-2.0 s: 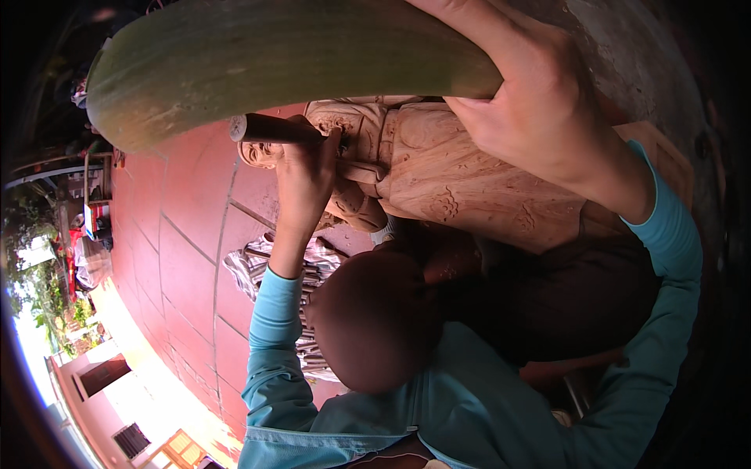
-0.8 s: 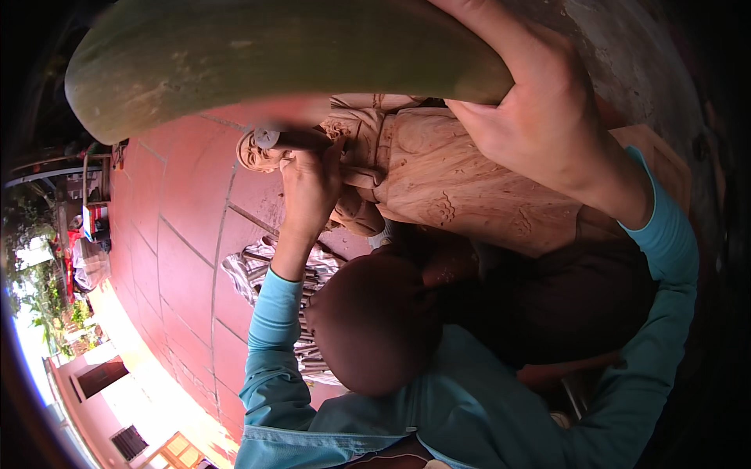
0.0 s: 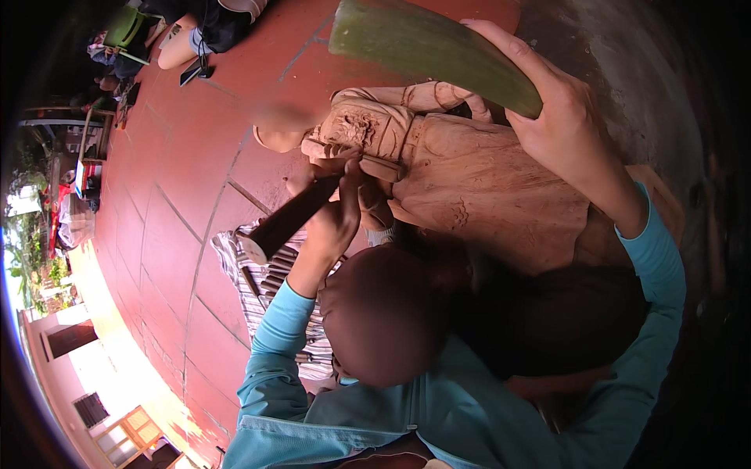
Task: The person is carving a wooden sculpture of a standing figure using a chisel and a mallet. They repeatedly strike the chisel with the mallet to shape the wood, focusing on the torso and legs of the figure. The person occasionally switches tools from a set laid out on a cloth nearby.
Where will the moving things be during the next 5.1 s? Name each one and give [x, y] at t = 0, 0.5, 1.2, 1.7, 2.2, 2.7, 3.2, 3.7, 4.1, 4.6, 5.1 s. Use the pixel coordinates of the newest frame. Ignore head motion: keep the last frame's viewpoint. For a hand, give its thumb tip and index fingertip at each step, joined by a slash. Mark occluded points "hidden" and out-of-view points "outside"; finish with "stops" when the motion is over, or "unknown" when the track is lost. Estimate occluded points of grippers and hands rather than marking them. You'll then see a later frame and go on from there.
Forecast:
green club mallet: [475, 64] [491, 132] [489, 111] [492, 108] [496, 104] [496, 114] [499, 137] [495, 140] [465, 98] [453, 97] [460, 87]
chisel with brown wooden handle: [303, 209] [259, 289] [253, 285] [253, 285] [253, 285] [253, 285] [253, 285] hidden hidden hidden hidden
chisel with dark wooden handle: hidden hidden [293, 338] [293, 338] [293, 338] [304, 336] [258, 184] [332, 120] [337, 126] [354, 133] [360, 136]
left hand: [346, 168]/[331, 171] [277, 292]/[268, 291] [306, 284]/[306, 289] [322, 321]/[322, 329] [322, 324]/[322, 330] [313, 325]/[313, 327] [297, 180]/[271, 169] [365, 134]/[349, 125] [365, 139]/[355, 125] [370, 143]/[359, 141] [371, 147]/[367, 138]
right hand: [503, 95]/[469, 26] [481, 157]/[477, 136] [490, 144]/[493, 130] [491, 142]/[491, 123] [495, 139]/[495, 121] [495, 144]/[493, 126] [482, 156]/[480, 138] [478, 162]/[473, 133] [474, 125]/[453, 63] [506, 97]/[458, 45] [513, 109]/[471, 57]

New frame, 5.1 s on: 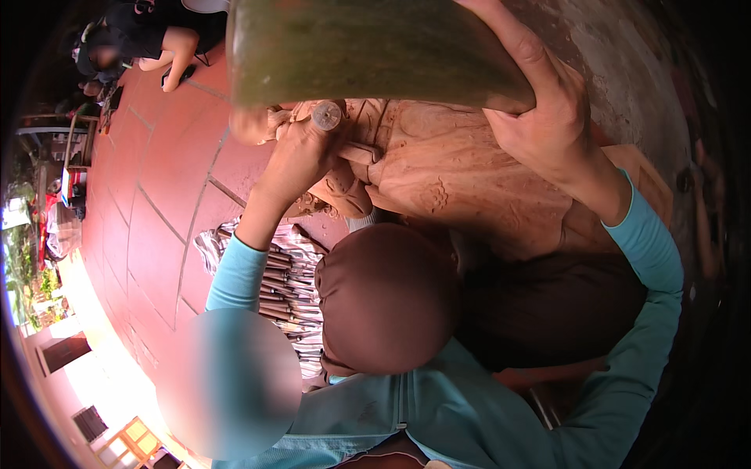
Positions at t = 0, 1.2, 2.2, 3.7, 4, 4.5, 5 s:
green club mallet: [422, 56] [427, 43] [436, 73] [424, 45] [437, 54] [437, 38] [454, 31]
chisel with dark wooden handle: [330, 120] [316, 116] [313, 116] [312, 99] [335, 101] [346, 89] [307, 97]
left hand: [343, 131]/[338, 123] [339, 127]/[333, 122] [331, 118]/[322, 104] [335, 110]/[324, 98] [346, 113]/[345, 96] [351, 109]/[349, 87] [344, 108]/[334, 89]
right hand: [483, 79]/[426, 19] [463, 68]/outside [480, 89]/[436, 27] [450, 77]/outside [468, 59]/outside [473, 57]/outside [480, 55]/outside

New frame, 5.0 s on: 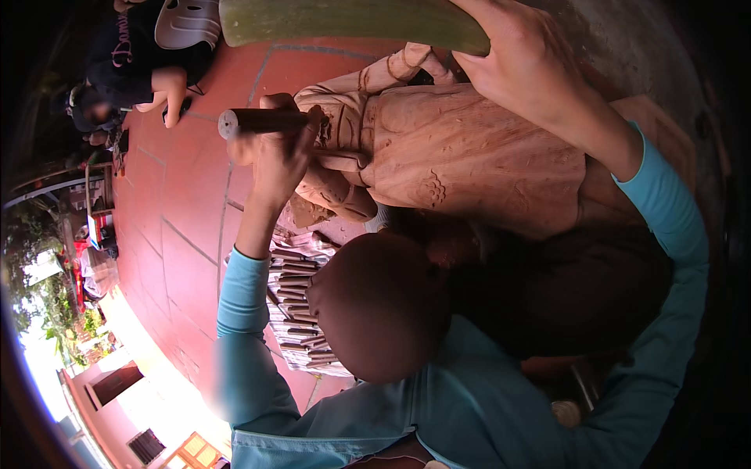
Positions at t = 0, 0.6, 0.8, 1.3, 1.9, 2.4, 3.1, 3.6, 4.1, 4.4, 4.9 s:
green club mallet: [393, 18] [370, 33] [371, 41] [407, 30] [410, 54] [395, 50] [389, 45] [386, 44] [382, 9] [401, 8] [382, 14]
chisel with dark wooden handle: [279, 121] [289, 119] [307, 119] [338, 114] [320, 155] [282, 121] [273, 113] [289, 114] [308, 81] [305, 87] [272, 87]
left hand: [321, 119]/[307, 104] [317, 123]/[301, 114] [323, 128]/[317, 119] [333, 127]/[331, 110] [332, 144]/[324, 125] [317, 128]/[300, 112] [311, 121]/[294, 105] [317, 117]/[300, 94] [325, 109]/[310, 78] [324, 111]/[308, 83] [309, 99]/[292, 90]
right hand: [434, 34]/outside [414, 44]/outside [426, 41]/outside [453, 39]/outside [465, 51]/[398, 12] [452, 56]/[396, 3] [432, 54]/outside [423, 53]/outside [432, 41]/outside [422, 36]/outside [446, 38]/outside

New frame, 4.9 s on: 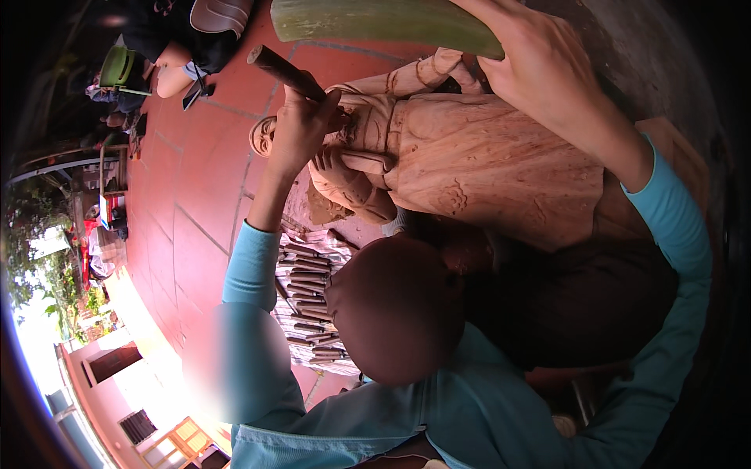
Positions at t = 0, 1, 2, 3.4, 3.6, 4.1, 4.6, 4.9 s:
green club mallet: [422, 21] [450, 37] [466, 59] [492, 110] [497, 114] [499, 107] [503, 106] [503, 102]
chisel with dark wooden handle: [303, 82] [389, 101] hidden [265, 218] [249, 257] [264, 273] [273, 274] [301, 297]
left hand: [339, 97]/[323, 87] [363, 123]/[368, 93] [360, 130]/[362, 105] [289, 197]/[269, 198] [265, 232]/[251, 236] [273, 257]/[255, 260] [268, 264]/[261, 261] [306, 290]/[302, 293]
right hand: [483, 51]/outside [496, 45]/outside [510, 60]/[464, 3] [519, 113]/[473, 77] [508, 121]/[483, 84] [500, 129]/[490, 89] stops

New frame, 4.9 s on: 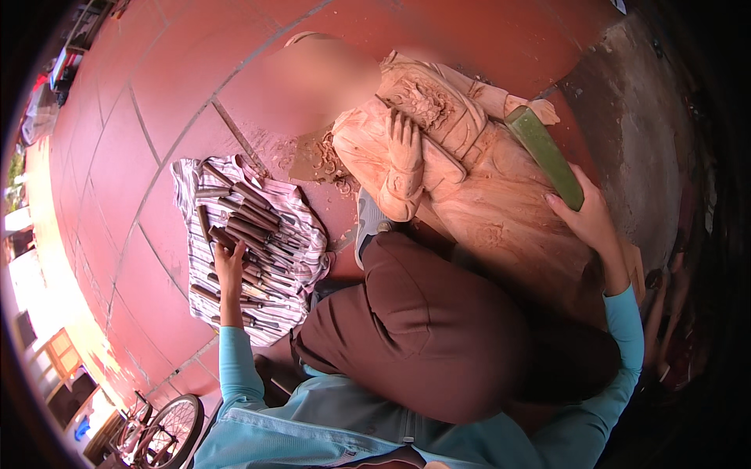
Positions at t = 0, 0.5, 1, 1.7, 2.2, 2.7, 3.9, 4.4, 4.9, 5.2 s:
green club mallet: [563, 182] [580, 180] [575, 171] [557, 152] [554, 171] [560, 187] [551, 181] stops
chisel with dark wooden handle: [229, 243] [239, 250] [240, 273] hidden hidden hidden hidden hidden hidden hidden
narrow chisel with wooden handle: hidden hidden [278, 259] [230, 107] [410, 32] [374, 87] [390, 123] [401, 121] stops
left hand: [241, 239]/[233, 240] [254, 247]/[234, 239] [289, 246]/[284, 251] [282, 114]/[217, 109] [434, 21]/[425, 28] [262, 55]/[322, 19] [404, 114]/[410, 95] [417, 111]/[423, 100] stops
right hand: [553, 196]/[560, 163] [563, 188]/[566, 167] [563, 186]/[566, 168] [551, 189]/[561, 155] [554, 210]/[567, 177] [555, 203]/[560, 169] stops

